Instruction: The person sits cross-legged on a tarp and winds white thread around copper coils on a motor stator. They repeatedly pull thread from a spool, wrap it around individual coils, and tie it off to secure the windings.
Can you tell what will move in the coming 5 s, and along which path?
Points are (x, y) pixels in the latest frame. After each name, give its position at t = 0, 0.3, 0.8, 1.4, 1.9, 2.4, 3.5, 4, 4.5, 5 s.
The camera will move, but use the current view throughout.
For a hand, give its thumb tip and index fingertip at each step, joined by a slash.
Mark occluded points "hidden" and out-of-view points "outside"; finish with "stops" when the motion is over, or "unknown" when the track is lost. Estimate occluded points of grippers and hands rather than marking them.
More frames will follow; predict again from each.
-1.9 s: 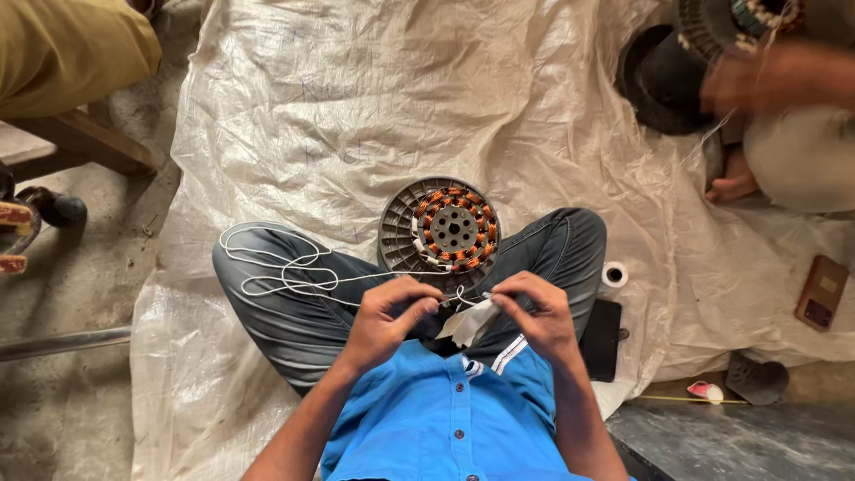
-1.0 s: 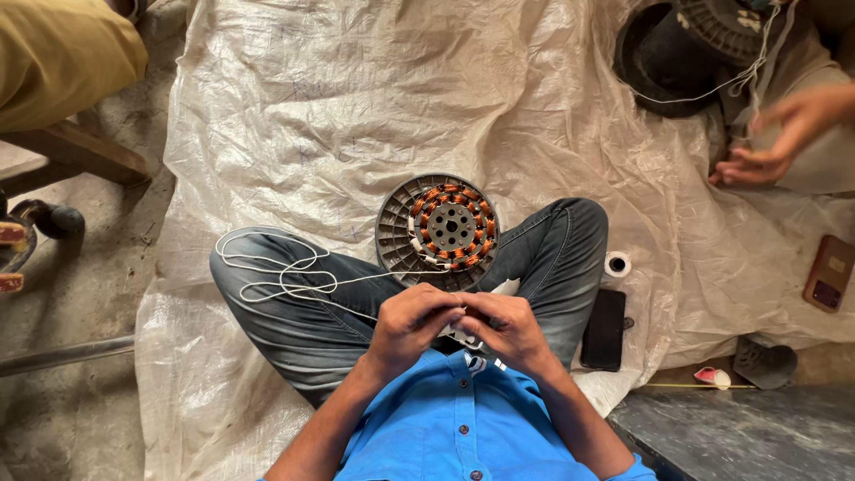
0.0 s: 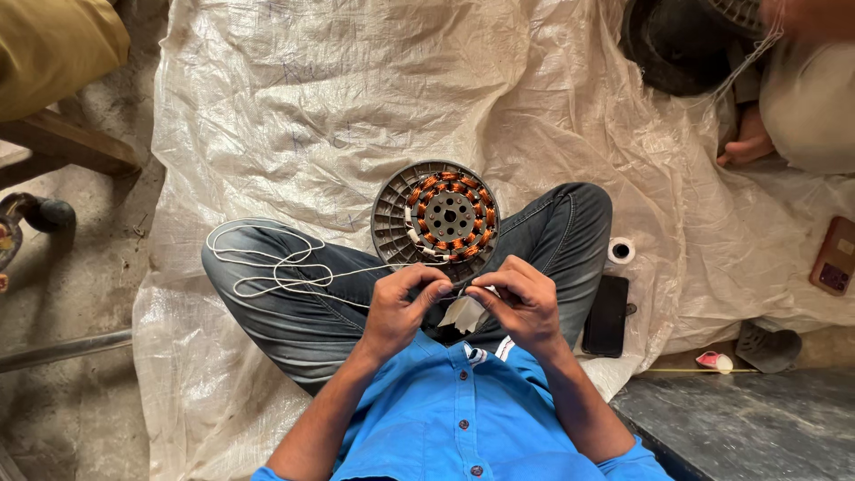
thin copper wire needle: (457, 286) (464, 280) (470, 275) (462, 250) (456, 246) (453, 250) (444, 256) (474, 271) (461, 278) (478, 274)
left hand: (448, 286)/(446, 281) (451, 294)/(449, 281) (452, 291)/(452, 283) (442, 275)/(434, 261) (441, 277)/(435, 263) (441, 276)/(435, 262) (441, 274)/(435, 262) (463, 282)/(470, 276) (446, 278)/(447, 271) (460, 284)/(469, 281)
right hand: (470, 293)/(477, 281) (476, 284)/(480, 270) (488, 269)/(495, 265) (475, 240)/(479, 237) (465, 236)/(470, 231) (464, 241)/(468, 236) (457, 253)/(459, 247) (484, 270)/(493, 266) (475, 286)/(477, 273) (477, 269)/(486, 263)

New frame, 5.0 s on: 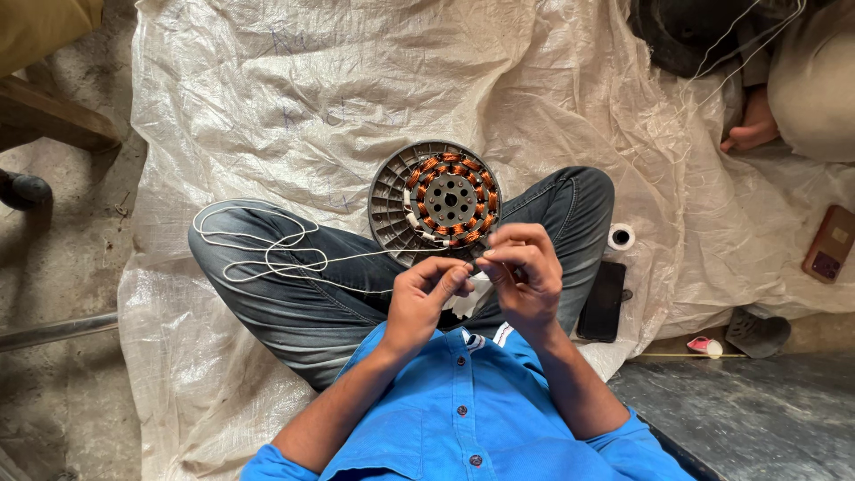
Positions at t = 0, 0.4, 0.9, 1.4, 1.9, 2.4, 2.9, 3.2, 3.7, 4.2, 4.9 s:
white thread: (326, 261) (326, 259) (327, 262) (325, 260) (328, 260) (326, 260) (331, 257) (329, 258) (377, 249) (379, 252) (400, 248)
thin copper wire needle: (478, 265) (470, 236) (458, 235) (448, 232) hidden hidden hidden hidden (612, 283) hidden hidden
left hand: (459, 274)/(468, 271) (440, 267)/(447, 265) (438, 266)/(446, 265) (441, 259)/(447, 238) (440, 259)/(449, 242) (446, 263)/(451, 253) (466, 321)/(468, 303) (473, 354)/(479, 346) (431, 272)/(449, 288) (407, 256)/(436, 271) (433, 273)/(440, 275)
right hand: (478, 260)/(489, 254) (481, 237)/(488, 233) (466, 234)/(472, 231) (453, 228)/(456, 214) (457, 221)/(459, 211) (456, 228)/(458, 209) (440, 353)/(434, 326) (473, 315)/(467, 294) (675, 302)/(671, 284) (536, 254)/(569, 225) (465, 366)/(463, 357)

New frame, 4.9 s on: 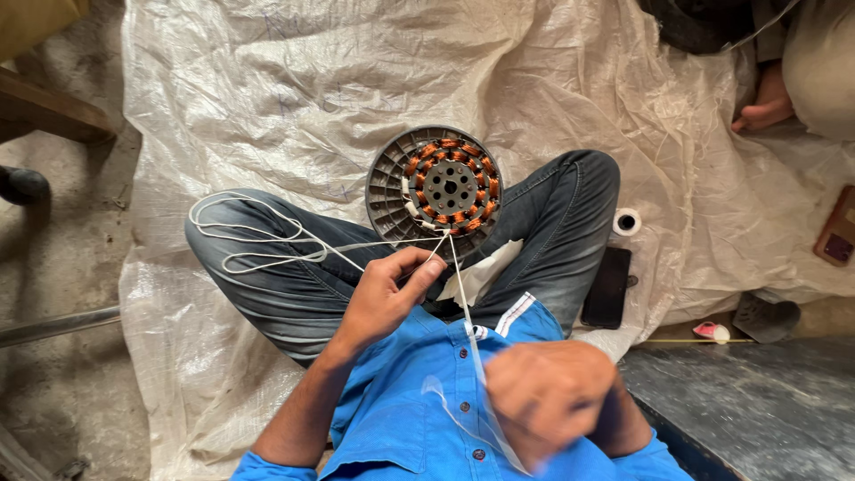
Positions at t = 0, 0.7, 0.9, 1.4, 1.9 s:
white thread: (401, 242) (442, 241) (445, 244) (452, 247) (451, 249)
left hand: (434, 267)/(442, 268) (425, 246)/(421, 244) (432, 251)/(426, 254) (432, 250)/(434, 261) (438, 255)/(440, 266)
right hand: (467, 361)/(465, 352) (458, 353)/(460, 342) (467, 301)/(480, 294) (516, 422)/(513, 394) (459, 360)/(465, 352)

